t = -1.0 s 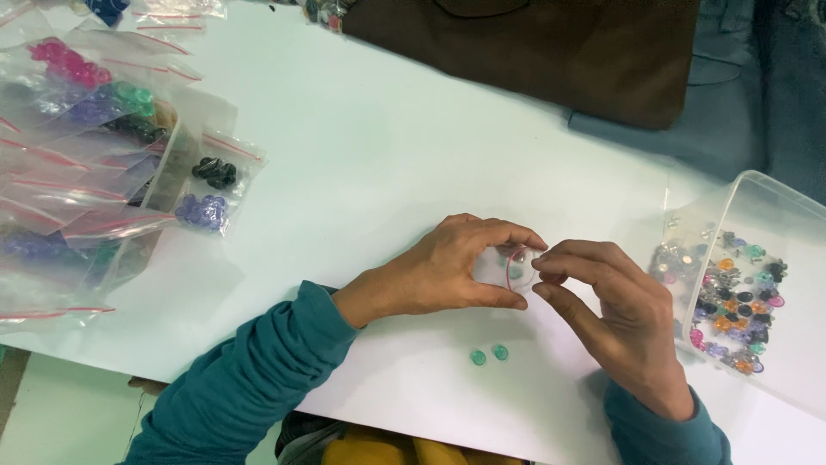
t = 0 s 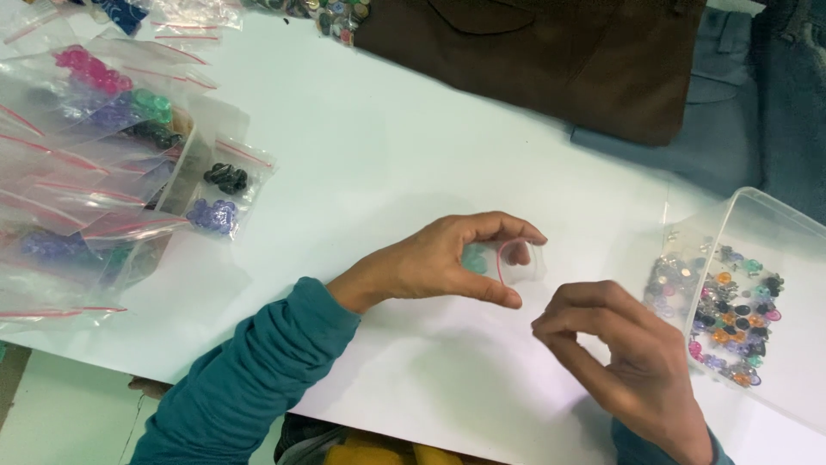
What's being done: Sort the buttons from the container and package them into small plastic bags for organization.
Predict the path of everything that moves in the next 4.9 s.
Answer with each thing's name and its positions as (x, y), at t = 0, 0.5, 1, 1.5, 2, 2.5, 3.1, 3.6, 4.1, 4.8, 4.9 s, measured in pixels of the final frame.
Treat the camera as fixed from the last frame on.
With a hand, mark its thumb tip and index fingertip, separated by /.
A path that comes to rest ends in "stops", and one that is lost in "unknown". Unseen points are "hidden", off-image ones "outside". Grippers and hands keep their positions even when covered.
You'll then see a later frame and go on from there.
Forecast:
small clear zip bag of green buttons: (503, 261) (508, 259) (507, 264) (541, 245) (558, 252) (552, 249) (552, 245) (549, 239) (537, 243) stops
left hand: (516, 304)/(541, 244) (516, 257)/(551, 230) (492, 207)/(549, 236) (526, 284)/(528, 224) (524, 293)/(526, 267) (518, 248)/(520, 256) (522, 259)/(515, 261) stops
right hand: (551, 331)/(538, 330) (583, 277)/(586, 259) (510, 291)/(518, 278) (520, 274)/(531, 256) (539, 266)/(537, 259) (546, 256)/(536, 245) (535, 258)/(531, 259) (558, 252)/(540, 258) (543, 258)/(536, 261) (553, 252)/(537, 265) (558, 252)/(538, 264)

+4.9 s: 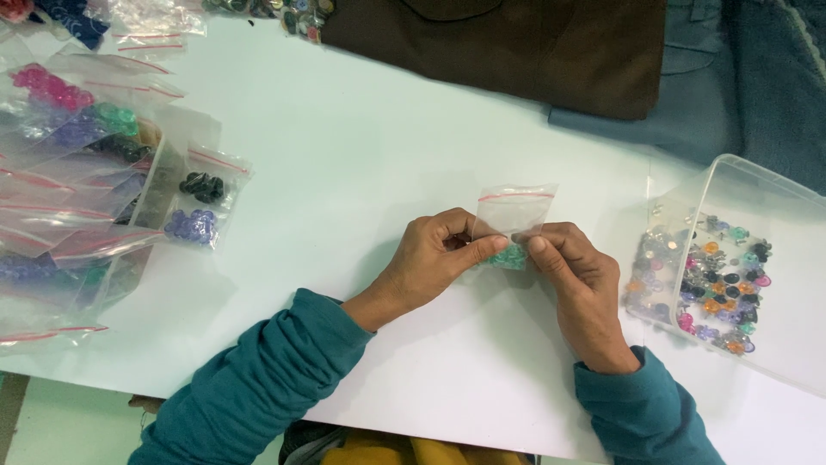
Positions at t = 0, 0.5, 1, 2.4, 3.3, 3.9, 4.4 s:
small clear zip bag of green buttons: (512, 227) (521, 226) (521, 224) (524, 232) (534, 240) (510, 245) (508, 251)
left hand: (502, 242)/(493, 251) (504, 242)/(496, 244) (500, 236)/(494, 250) (505, 248)/(499, 254) (519, 255)/(511, 259) (512, 239)/(507, 235) (516, 244)/(509, 240)
right hand: (535, 236)/(518, 250) (528, 238)/(519, 254) (532, 233)/(521, 245) (531, 237)/(519, 241) (537, 238)/(530, 235) (509, 255)/(510, 254) (536, 243)/(531, 237)

